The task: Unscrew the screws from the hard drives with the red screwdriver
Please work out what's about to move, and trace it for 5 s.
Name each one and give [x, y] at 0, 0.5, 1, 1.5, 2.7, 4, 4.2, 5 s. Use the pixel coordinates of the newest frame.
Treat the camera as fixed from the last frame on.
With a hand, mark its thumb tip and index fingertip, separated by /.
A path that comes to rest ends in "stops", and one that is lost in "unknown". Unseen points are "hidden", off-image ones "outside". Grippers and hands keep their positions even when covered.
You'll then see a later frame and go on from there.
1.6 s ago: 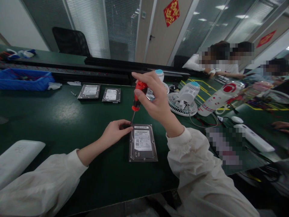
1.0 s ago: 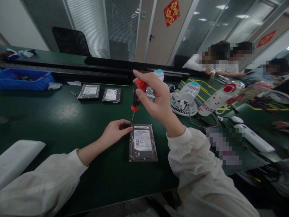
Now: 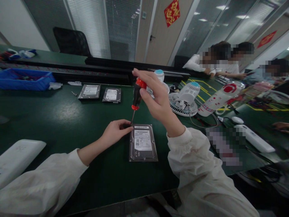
right hand: [140, 90]/[130, 74] [140, 91]/[131, 75] [139, 88]/[133, 76] [142, 90]/[132, 75] [140, 89]/[133, 79] [136, 90]/[137, 83] [141, 86]/[135, 80] [138, 87]/[135, 78]

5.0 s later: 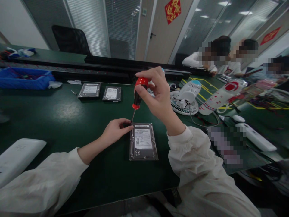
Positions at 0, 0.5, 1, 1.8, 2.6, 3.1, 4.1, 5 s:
right hand: [138, 85]/[135, 76] [141, 87]/[131, 74] [137, 87]/[135, 73] [137, 87]/[134, 75] [136, 87]/[132, 74] [144, 84]/[132, 71] [138, 88]/[133, 77] [142, 85]/[132, 68]

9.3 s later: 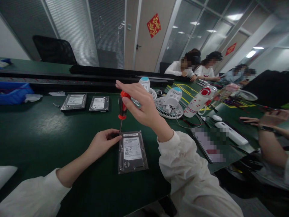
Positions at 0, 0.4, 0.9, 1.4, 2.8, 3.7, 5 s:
right hand: [124, 98]/[114, 85] [124, 100]/[114, 85] [129, 97]/[113, 82] [120, 102]/[116, 89] [126, 99]/[116, 80] [121, 102]/[117, 86] [127, 98]/[117, 82]

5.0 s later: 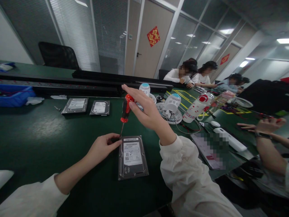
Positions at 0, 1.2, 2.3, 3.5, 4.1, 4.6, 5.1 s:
red and black screwdriver: [126, 114] [126, 115] [126, 115] [165, 112] [168, 155] [169, 157] [169, 157]
hard drive with white label: [132, 157] [132, 157] [132, 157] [132, 157] [132, 157] [131, 156] [124, 132]
left hand: [122, 140]/[122, 137] [122, 140]/[122, 138] [122, 140]/[122, 137] [121, 141]/[121, 137] [118, 141]/[118, 135] [116, 184]/[116, 173] [115, 146]/[112, 148]
right hand: [129, 103]/[120, 88] [130, 105]/[120, 88] [130, 104]/[120, 90] [169, 113]/[178, 103] [169, 164]/[167, 162] [142, 176]/[147, 169] [133, 144]/[137, 143]

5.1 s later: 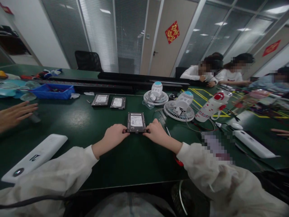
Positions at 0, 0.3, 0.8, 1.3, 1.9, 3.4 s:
hard drive with white label: [136, 122] [135, 113] [134, 105] stops
hard drive with white label: [118, 102] [118, 102] [118, 102] [118, 102] [119, 102] [115, 112]
left hand: [128, 133]/[126, 134] [128, 121]/[127, 122] [128, 111]/[126, 113] [125, 110]/[122, 109] [124, 109]/[115, 100] [121, 121]/[112, 109]
right hand: [143, 134]/[147, 134] [141, 122]/[142, 118] [138, 113]/[141, 109] [141, 110]/[143, 107] [139, 117]/[141, 119] [141, 138]/[140, 137]

